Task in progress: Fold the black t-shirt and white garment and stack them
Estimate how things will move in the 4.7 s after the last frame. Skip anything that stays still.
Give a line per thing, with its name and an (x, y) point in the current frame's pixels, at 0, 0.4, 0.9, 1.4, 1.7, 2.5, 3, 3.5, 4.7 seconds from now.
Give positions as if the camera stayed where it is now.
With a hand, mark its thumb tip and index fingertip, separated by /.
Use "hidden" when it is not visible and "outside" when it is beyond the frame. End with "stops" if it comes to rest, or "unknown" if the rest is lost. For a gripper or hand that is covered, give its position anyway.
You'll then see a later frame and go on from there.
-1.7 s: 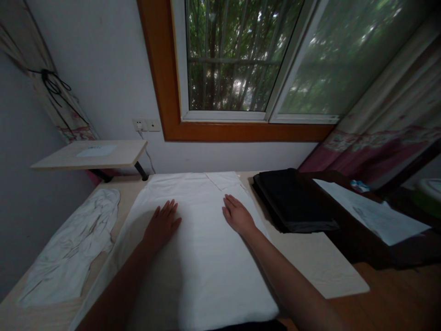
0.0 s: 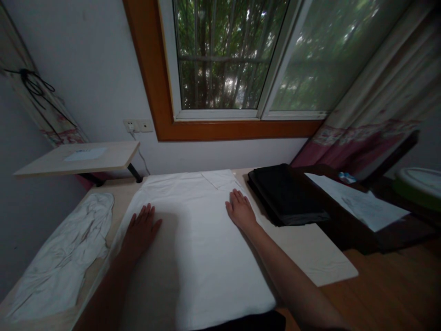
left hand: (158, 223)/(154, 209) (158, 222)/(155, 208) (158, 222)/(155, 209) (156, 202)/(150, 194) (155, 200)/(149, 192) (152, 210)/(148, 199) (152, 209)/(148, 200) (136, 209)/(135, 201) (123, 227)/(127, 215)
right hand: (224, 205)/(227, 197) (181, 217)/(183, 203) (209, 203)/(212, 192) (219, 202)/(219, 193) (220, 202)/(219, 193) (226, 200)/(225, 192) (231, 198)/(231, 191) (238, 196)/(239, 192) (247, 204)/(248, 200)

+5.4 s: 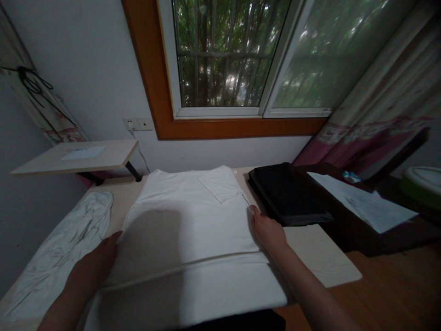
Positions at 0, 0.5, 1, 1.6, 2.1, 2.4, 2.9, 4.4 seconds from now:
left hand: (116, 247)/(121, 234) (138, 205)/(134, 195) (137, 201)/(136, 194) (129, 224)/(134, 214) (117, 253)/(125, 243) (122, 242)/(126, 229) (124, 232)/(130, 224) (150, 213)/(151, 205)
right hand: (256, 218)/(254, 209) (237, 196)/(239, 190) (240, 190)/(241, 189) (243, 200)/(243, 196) (248, 214)/(247, 208) (246, 212)/(246, 205) (237, 201)/(233, 197) (248, 216)/(242, 202)

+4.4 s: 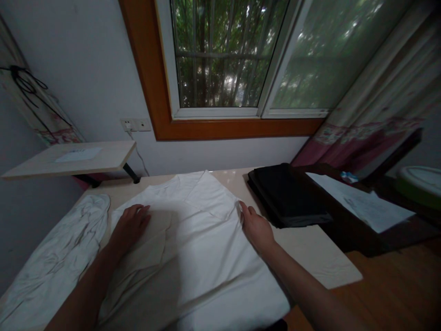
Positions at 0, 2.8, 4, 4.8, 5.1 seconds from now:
right hand: (247, 217)/(241, 203) (242, 207)/(245, 193) (230, 184)/(224, 176) (240, 214)/(238, 207) (242, 206)/(235, 200)

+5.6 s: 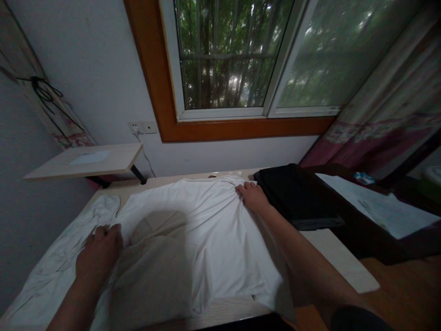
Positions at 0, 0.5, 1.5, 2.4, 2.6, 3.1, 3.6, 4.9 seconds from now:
white t-shirt: (189, 246) (190, 243) (191, 238) (191, 240) (191, 240) (192, 240) (192, 242) (188, 249)
left hand: (118, 236)/(118, 229) (143, 195)/(146, 189) (138, 187)/(140, 185) (148, 234)/(153, 225) stops
right hand: (244, 193)/(239, 190) (239, 181)/(238, 175) (235, 172)/(230, 167) (251, 223)/(245, 216) (248, 220)/(242, 213) (222, 193)/(218, 187) (223, 193)/(225, 194) (203, 197)/(199, 192)

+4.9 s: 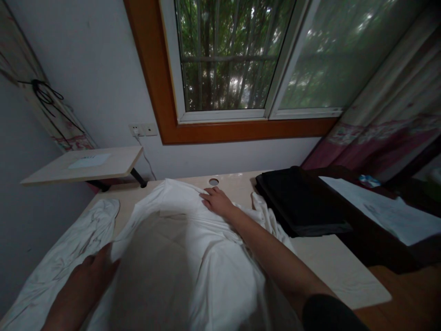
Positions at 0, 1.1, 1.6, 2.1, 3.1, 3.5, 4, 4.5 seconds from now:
white t-shirt: (189, 256) (205, 242) (208, 246) (205, 249) (207, 246) (206, 248) (204, 248) (195, 246)
right hand: (205, 201)/(201, 196) (234, 198)/(234, 191) (239, 217)/(238, 208) (235, 246)/(233, 228) (246, 188)/(243, 187) (246, 205)/(243, 197) (248, 215)/(246, 210) (241, 229)/(237, 217)

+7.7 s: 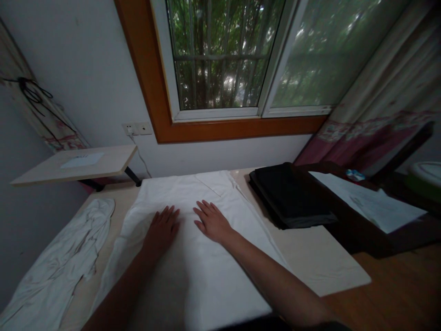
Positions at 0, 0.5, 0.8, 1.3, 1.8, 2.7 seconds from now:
left hand: (177, 223)/(179, 211) (169, 238)/(172, 222) (150, 241)/(150, 228) (145, 256)/(147, 249) (123, 250)/(124, 239) (119, 252)/(117, 241)
right hand: (196, 223)/(194, 210) (213, 231)/(209, 217) (231, 221)/(227, 211) (232, 230)/(229, 226) (248, 216)/(245, 211) (259, 218)/(254, 212)

